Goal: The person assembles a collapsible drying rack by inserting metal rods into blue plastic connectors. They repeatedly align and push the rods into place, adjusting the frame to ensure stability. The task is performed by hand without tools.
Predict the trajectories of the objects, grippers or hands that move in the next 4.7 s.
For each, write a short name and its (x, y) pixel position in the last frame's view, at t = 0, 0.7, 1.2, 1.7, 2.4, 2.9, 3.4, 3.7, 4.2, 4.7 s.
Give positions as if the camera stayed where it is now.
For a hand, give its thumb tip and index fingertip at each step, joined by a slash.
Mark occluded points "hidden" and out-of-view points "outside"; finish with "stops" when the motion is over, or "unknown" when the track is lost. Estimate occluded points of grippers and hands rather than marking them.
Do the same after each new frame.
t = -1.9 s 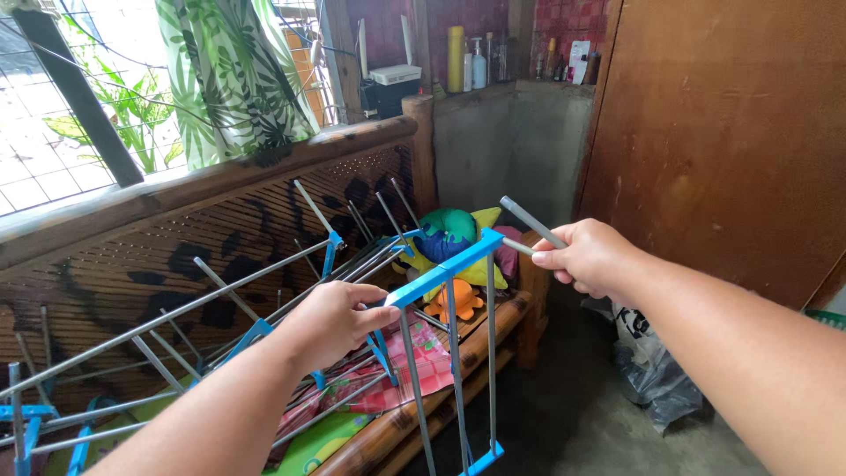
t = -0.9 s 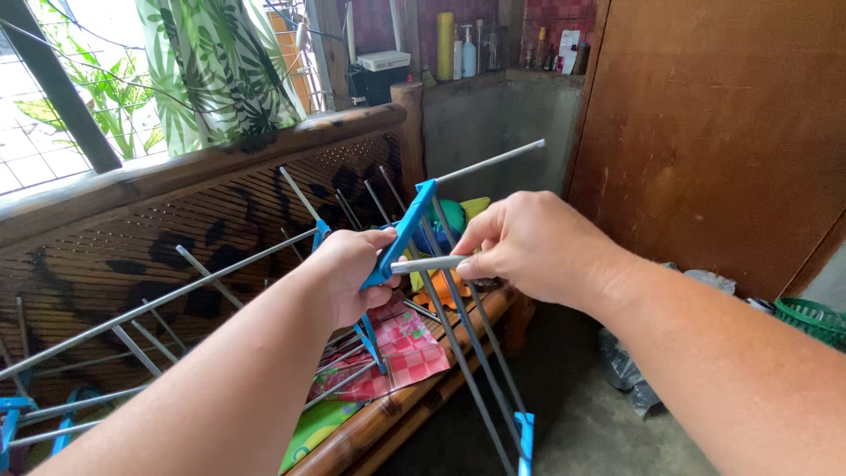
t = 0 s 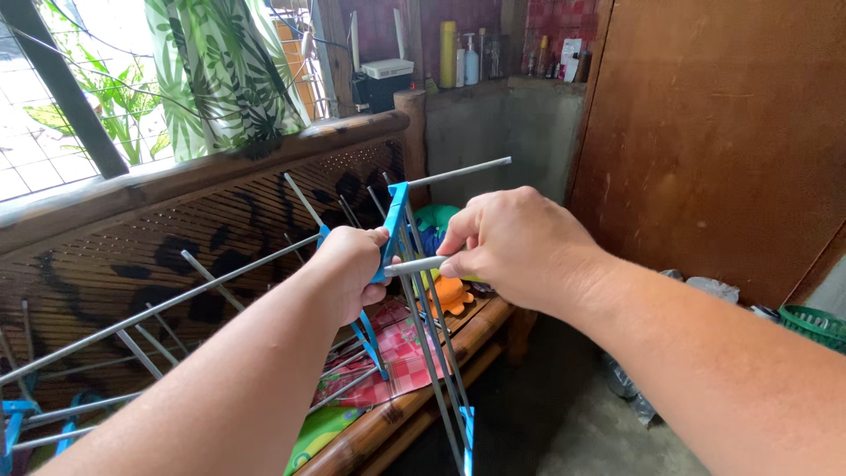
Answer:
rack panel with three long metal bars and blue ends: (431, 317) (433, 320) (433, 313) (444, 329) (431, 324) (400, 333) (312, 435) outside outside outside
short gray metal rod: (460, 172) (467, 169) (484, 156) (489, 166) (482, 161) (442, 170) (309, 243) (276, 258) (213, 285) (221, 283)
short gray metal rod: (459, 259) (477, 251) (475, 277) (490, 268) (501, 270) (446, 276) (272, 319) (192, 376) (183, 387) (192, 386)
left hand: (382, 228)/(394, 252) (385, 226)/(395, 248) (398, 228)/(408, 240) (402, 226)/(413, 240) (411, 227)/(417, 236) (362, 237)/(375, 251) (184, 324)/(213, 332) (85, 386)/(120, 407) (63, 399)/(95, 429) (74, 397)/(108, 428)
right hand: (441, 271)/(447, 248) (417, 275)/(429, 259) (425, 280)/(436, 292) (419, 278)/(428, 274) (420, 280)/(421, 270) (380, 284)/(421, 283) (190, 390)/(210, 363) outside/(134, 456) outside outside

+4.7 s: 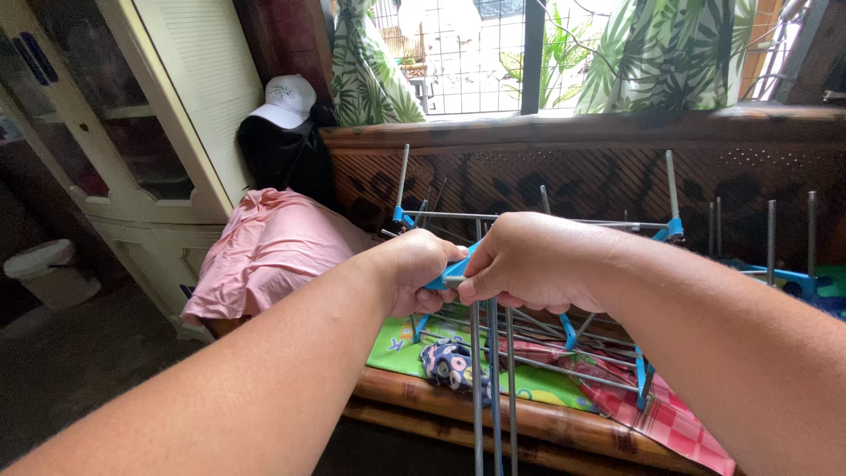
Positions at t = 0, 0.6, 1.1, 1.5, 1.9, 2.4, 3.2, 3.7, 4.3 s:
rack panel with three long metal bars and blue ends: (494, 377) (478, 377) (567, 383) (625, 383) (762, 430) (834, 475) (782, 393) (758, 398) (734, 427)
short gray metal rod: (575, 226) (578, 242) (676, 245) (797, 243) outside outside outside outside outside
short gray metal rod: (529, 280) (561, 291) (661, 297) (803, 318) outside outside outside (570, 428) hidden
left hand: (465, 247)/(469, 275) (475, 248)/(478, 267) (569, 247)/(575, 270) (664, 235)/(664, 265) (808, 285)/(803, 307) outside (757, 372)/(796, 348) (758, 317)/(737, 287) (826, 309)/(753, 333)
right hand: (456, 296)/(473, 310) (464, 291)/(491, 303) (563, 281)/(591, 308) (669, 293)/(677, 279) (778, 353)/(785, 355) (815, 390)/(817, 397) outside outside outside

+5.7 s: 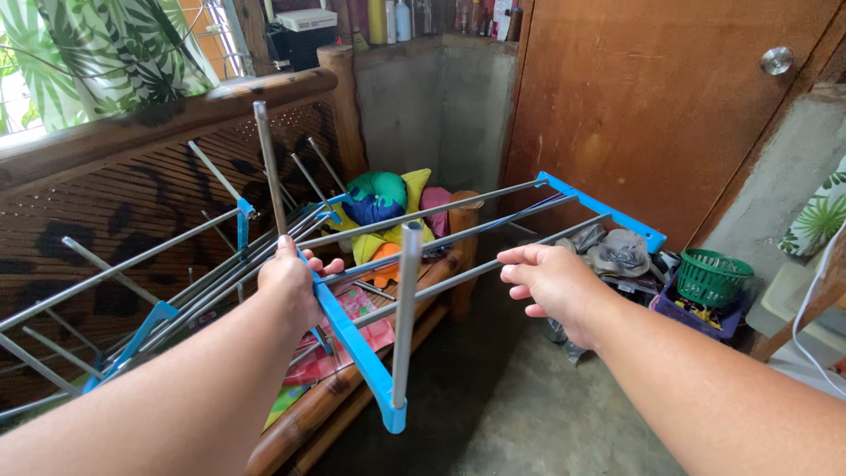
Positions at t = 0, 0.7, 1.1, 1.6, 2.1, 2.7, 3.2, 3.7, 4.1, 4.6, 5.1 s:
rack panel with three long metal bars and blue ends: (456, 238) (458, 247) (457, 235) (396, 223) (301, 280) (267, 345) (292, 325) (326, 329) (327, 313) (324, 316) (318, 352)
short gray metal rod: (271, 172) (244, 191) (194, 277) (230, 336) hidden hidden hidden hidden hidden hidden hidden
short gray metal rod: (406, 324) (306, 374) outside hidden hidden hidden hidden hidden hidden hidden hidden
left hand: (281, 236)/(307, 255) (266, 255)/(291, 275) (248, 322)/(268, 346) (258, 273)/(254, 280) (270, 232)/(282, 245) (259, 277)/(267, 291) (282, 262)/(283, 278) (308, 274)/(309, 294) (347, 237)/(340, 246) (352, 233)/(355, 240) (338, 280)/(338, 285)
right hand: (506, 272)/(499, 262) (528, 255)/(522, 266) (505, 248)/(512, 246) (410, 271)/(421, 262) (330, 318)/(334, 316) (395, 237)/(404, 208) (428, 231)/(447, 208) (435, 203)/(436, 207) (408, 200)/(407, 202) (396, 209)/(392, 224) (401, 279)/(400, 280)

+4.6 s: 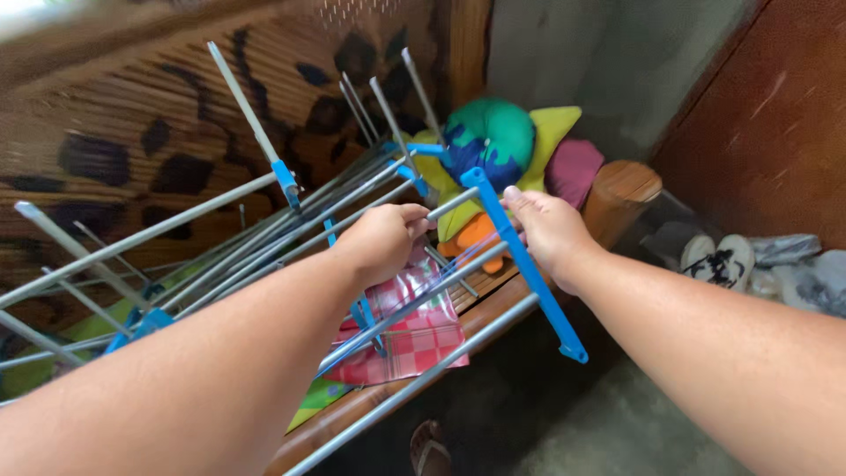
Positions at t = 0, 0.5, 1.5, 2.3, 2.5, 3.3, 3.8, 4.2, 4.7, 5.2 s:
rack panel with three long metal bars and blue ends: (370, 333) (362, 344) (353, 342) (396, 377) (407, 414) (323, 392) (388, 448) (384, 460) outside outside
short gray metal rod: (452, 271) (452, 271) (455, 257) (603, 255) (617, 287) (653, 475) (694, 438) (738, 467) outside outside
short gray metal rod: hidden hidden hidden (579, 210) (588, 219) (615, 265) (695, 228) (692, 230) (616, 248) (625, 290)
left hand: (432, 225)/(436, 230) (405, 255)/(405, 258) (402, 244)/(404, 254) (458, 246)/(462, 263) (507, 251)/(499, 259) (427, 243)/(400, 228) (504, 251)/(481, 254) (512, 267)/(546, 278) (607, 303)/(571, 301) (488, 238)/(492, 310)
right hand: (509, 194)/(496, 210) (486, 261)/(485, 261) (472, 277)/(475, 286) (571, 227)/(552, 246) (577, 256)/(554, 275) (578, 312)/(575, 307) (635, 274)/(630, 267) (653, 279)/(634, 285) (596, 329)/(586, 319) (605, 360)/(580, 352)

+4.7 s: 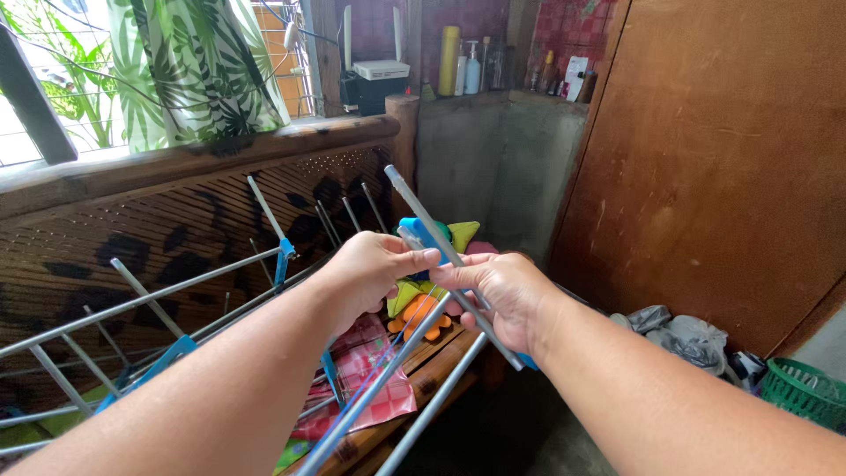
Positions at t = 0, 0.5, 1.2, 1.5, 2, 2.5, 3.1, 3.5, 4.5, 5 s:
rack panel with three long metal bars and blue ends: (364, 397) (345, 395) (326, 403) (339, 404) (327, 399) (344, 407) (365, 350) (338, 363) (326, 383) (318, 369)
short gray metal rod: (460, 299) (459, 309) (466, 275) (470, 294) (459, 331) (484, 287) (488, 266) (508, 251) (473, 285) (485, 276)
short gray metal rod: (439, 238) (441, 250) (433, 240) (440, 249) (429, 256) (463, 220) (481, 210) (488, 192) (436, 222) (453, 231)
left hand: (436, 257)/(431, 270) (393, 248)/(398, 284) (397, 260)/(392, 283) (413, 266)/(410, 289) (413, 253)/(398, 284) (404, 255)/(382, 288) (437, 283)/(436, 270) (406, 230)/(405, 221) (400, 278)/(396, 274) (402, 286)/(399, 282)
right hand: (436, 271)/(438, 277) (437, 277)/(434, 286) (459, 272)/(453, 264) (457, 275)/(456, 277) (434, 286)/(418, 307) (475, 260)/(461, 266) (474, 231)/(469, 242) (494, 223)/(488, 233) (458, 253)/(439, 258) (466, 261)/(451, 252)

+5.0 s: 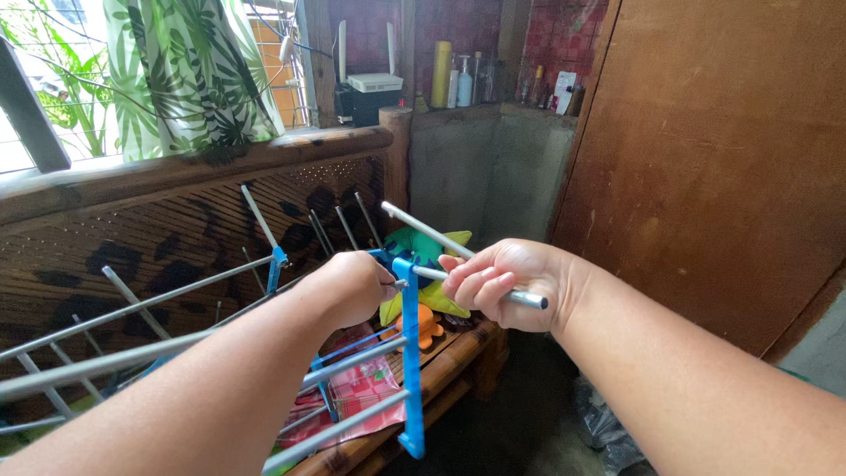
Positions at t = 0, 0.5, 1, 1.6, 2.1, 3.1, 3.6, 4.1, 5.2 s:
rack panel with three long metal bars and blue ends: (311, 379) (313, 393) (311, 400) (303, 402) (307, 400) (298, 399) (298, 398) (294, 394) (260, 392)
short gray metal rod: (476, 284) (469, 287) (452, 273) (441, 279) (446, 281) (432, 283) (435, 277) (436, 278) (426, 300)
short gray metal rod: (444, 241) (445, 247) (468, 240) (506, 246) (518, 263) (481, 286) (506, 269) (503, 335) (471, 305)
left hand: (395, 296)/(391, 291) (391, 301)/(388, 305) (382, 295)/(379, 295) (372, 298)/(369, 299) (376, 300)/(373, 300) (364, 300)/(361, 297) (364, 299)/(359, 295) (363, 295)/(359, 301) (351, 310)/(352, 306)
right hand: (457, 269)/(443, 261) (450, 269)/(438, 261) (471, 259)/(448, 267) (498, 255)/(516, 243) (501, 252)/(496, 259) (418, 289)/(419, 280) (437, 297)/(430, 267) (444, 276)/(441, 278) (420, 306)/(423, 297)

